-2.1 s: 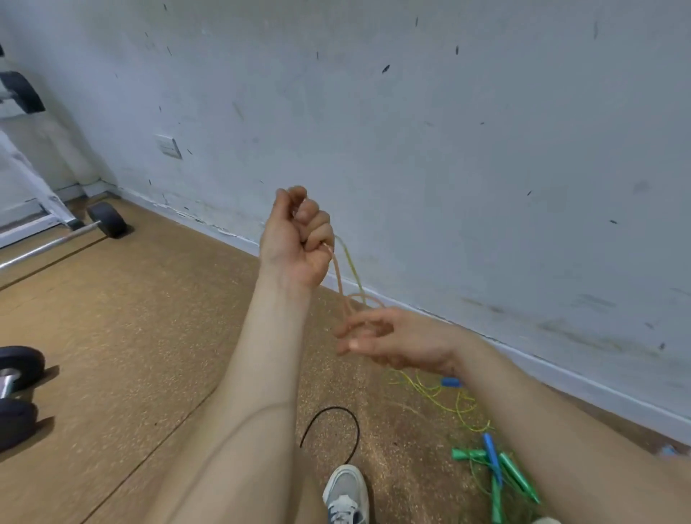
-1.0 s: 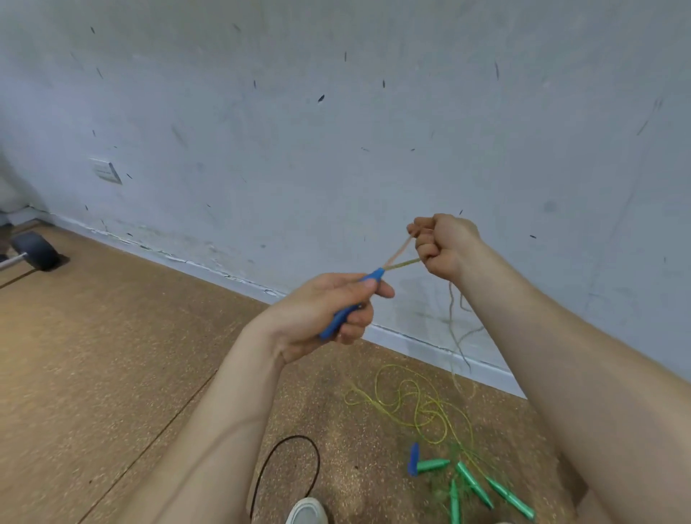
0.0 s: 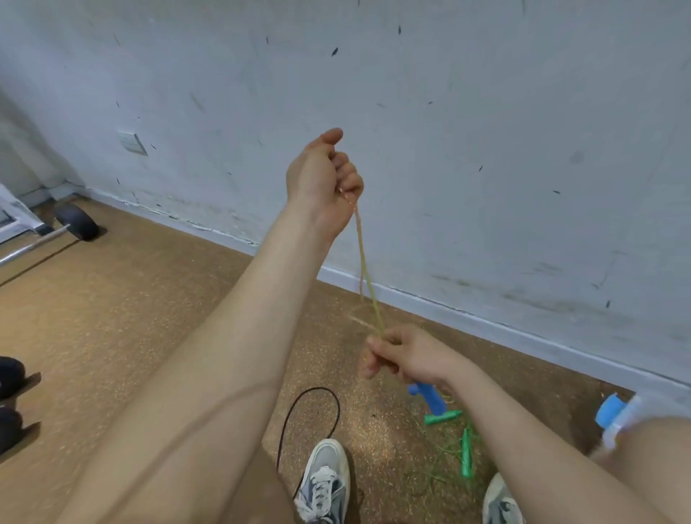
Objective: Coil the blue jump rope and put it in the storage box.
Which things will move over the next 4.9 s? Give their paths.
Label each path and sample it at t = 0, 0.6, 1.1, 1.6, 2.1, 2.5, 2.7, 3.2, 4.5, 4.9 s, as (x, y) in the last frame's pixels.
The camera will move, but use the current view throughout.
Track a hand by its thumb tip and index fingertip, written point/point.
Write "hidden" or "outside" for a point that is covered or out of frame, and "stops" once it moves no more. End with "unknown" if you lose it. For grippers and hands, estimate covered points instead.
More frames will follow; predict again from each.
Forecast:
jump rope with blue handles: (378, 330) (423, 311) (423, 306) (410, 264) (417, 247) (438, 236) (432, 246) (432, 275) (418, 253) (432, 239)
left hand: (337, 157)/(345, 142) (397, 299)/(420, 340) (425, 244)/(417, 240) (392, 226)/(392, 211) (392, 191)/(393, 206) (411, 224)/(414, 240) (394, 276)/(403, 269) (422, 274)/(423, 263) (405, 256)/(415, 247) (420, 251)/(431, 263)
right hand: (366, 339)/(370, 363) (438, 194)/(431, 210) (409, 204)/(387, 242) (395, 259)/(392, 271) (402, 243)/(406, 262) (414, 249)/(422, 245) (423, 272)/(424, 252) (403, 295)/(415, 285) (411, 261)/(416, 275) (425, 237)/(444, 241)

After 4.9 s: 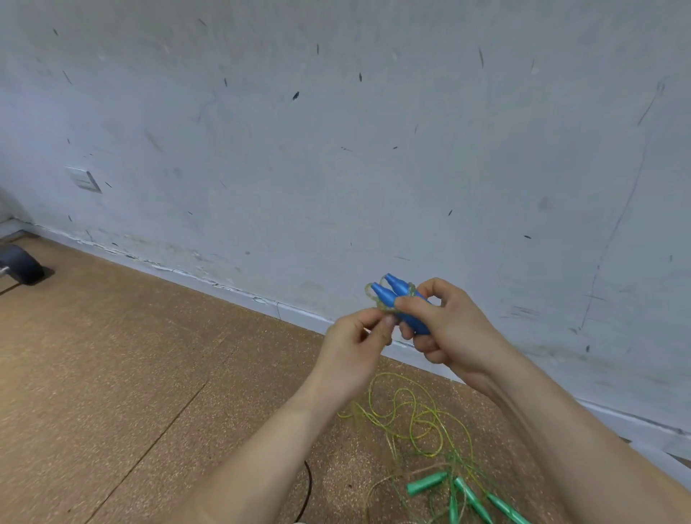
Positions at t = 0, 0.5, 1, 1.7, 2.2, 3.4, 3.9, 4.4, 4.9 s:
jump rope with blue handles: (402, 301) (407, 318) (425, 350) (404, 374) (411, 331) (405, 367) (390, 350) (392, 318) (393, 293)
left hand: (389, 315)/(401, 331) (364, 363)/(390, 336) (408, 348)/(409, 343) (406, 350)/(404, 348) (400, 335)/(413, 334) (411, 335)/(395, 343) (385, 323)/(390, 324) (385, 324)/(396, 313) (394, 316)/(405, 329)
right hand: (394, 299)/(415, 303) (399, 310)/(419, 305) (403, 332)/(415, 330) (395, 305)/(401, 350) (421, 278)/(432, 315) (398, 291)/(418, 341) (400, 338)/(394, 333) (414, 312)/(403, 298) (412, 293)/(413, 279)

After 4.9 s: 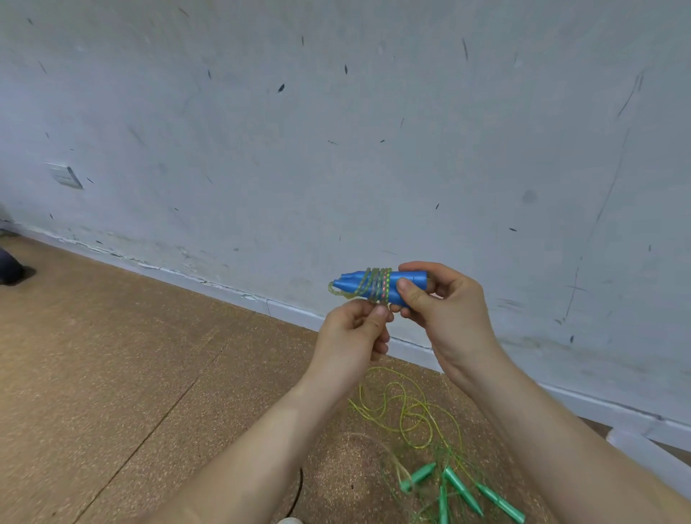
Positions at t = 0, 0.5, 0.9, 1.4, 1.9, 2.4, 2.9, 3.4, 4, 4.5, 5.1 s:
jump rope with blue handles: (379, 285) (402, 313) (376, 352) (375, 359) (365, 358) (374, 315) (399, 307) (376, 354) (382, 291) (396, 312) (406, 325)
left hand: (380, 308)/(391, 320) (380, 340)/(367, 339) (377, 324)/(372, 323) (372, 315)/(363, 327) (361, 306)/(357, 320) (372, 322)/(367, 316) (375, 354)/(376, 338) (376, 318)/(366, 316) (390, 321)/(399, 332) (381, 346)/(374, 339) (402, 329)/(395, 329)
right hand: (398, 284)/(398, 270) (392, 308)/(392, 302) (389, 319)/(365, 306) (381, 325)/(369, 328) (377, 323)/(361, 324) (400, 298)/(385, 291) (391, 307)/(395, 298) (384, 316)/(365, 305) (406, 287)/(399, 284) (395, 299)/(389, 293) (388, 312)/(386, 318)

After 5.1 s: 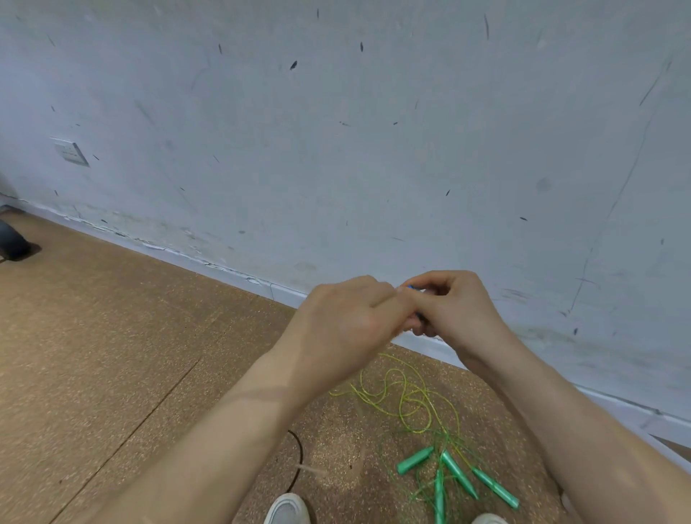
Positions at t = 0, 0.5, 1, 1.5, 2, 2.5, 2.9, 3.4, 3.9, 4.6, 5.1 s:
jump rope with blue handles: (416, 306) (374, 328) (387, 277) (406, 292) (379, 327) (384, 328) (431, 309) (409, 324) (401, 344) (370, 313) (394, 287)
left hand: (413, 309)/(405, 309) (390, 298)/(384, 296) (385, 298)/(387, 319) (388, 325)/(355, 335) (368, 315)/(378, 307) (386, 316)/(385, 320) (310, 325)/(314, 334) (375, 291)/(388, 289) (396, 319)/(394, 314) (364, 276)/(369, 305) (392, 312)/(383, 321)
right hand: (397, 293)/(395, 299) (392, 292)/(378, 288) (418, 264)/(402, 260) (420, 271)/(411, 262) (393, 292)/(378, 289) (373, 335)/(368, 304) (426, 302)/(423, 296) (404, 315)/(403, 313) (398, 342)/(391, 327) (393, 301)/(371, 291) (405, 281)/(398, 267)

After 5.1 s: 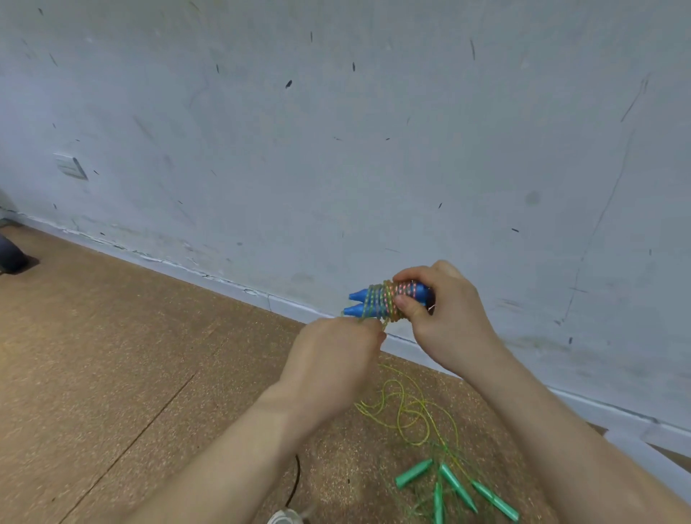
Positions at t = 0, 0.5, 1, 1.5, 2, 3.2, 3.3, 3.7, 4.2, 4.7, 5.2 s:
jump rope with blue handles: (387, 300) (386, 330) (367, 344) (379, 289) (389, 307) (368, 322) (359, 317) (369, 300) (381, 309) (373, 317) (371, 308)
left hand: (385, 325)/(377, 334) (376, 335)/(355, 336) (355, 323)/(355, 327) (358, 301)/(366, 325) (361, 334)/(345, 338) (361, 305)/(357, 302) (352, 294)/(347, 296) (342, 293)/(350, 295) (354, 312)/(361, 282) (360, 304)/(358, 280) (366, 297)/(364, 289)
right hand: (398, 294)/(390, 280) (384, 320)/(375, 309) (382, 331)/(366, 321) (396, 289)/(385, 280) (401, 298)/(395, 288) (352, 337)/(354, 301) (345, 350)/(341, 287) (364, 305)/(351, 287) (383, 293)/(365, 301) (371, 301)/(356, 309) (359, 296)/(353, 299)

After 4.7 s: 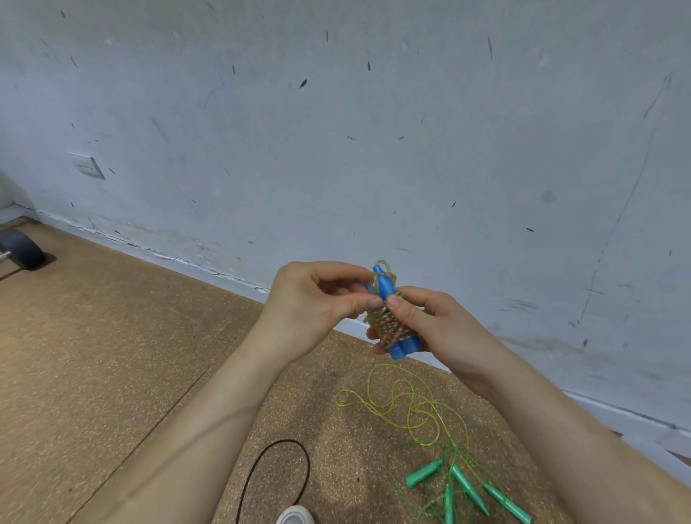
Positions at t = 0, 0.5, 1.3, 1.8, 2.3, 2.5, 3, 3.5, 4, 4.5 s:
jump rope with blue handles: (390, 314) (387, 305) (378, 305) (383, 307) (375, 317) (379, 332) (382, 333) (406, 333) (387, 343) (388, 336)
left hand: (377, 301)/(376, 277) (383, 294)/(381, 287) (356, 290)/(353, 288) (367, 294)/(368, 288) (360, 293)/(354, 277) (371, 288)/(369, 290) (358, 288)/(358, 290) (345, 278)/(345, 295) (349, 332)/(350, 334) (362, 311)/(363, 310)
right hand: (388, 298)/(372, 306) (376, 293)/(369, 296) (366, 307)/(374, 318) (370, 307)/(380, 318) (364, 315)/(368, 321) (369, 315)/(361, 325) (379, 317)/(352, 330) (392, 318)/(384, 347) (364, 364)/(373, 345) (360, 346)/(382, 351)

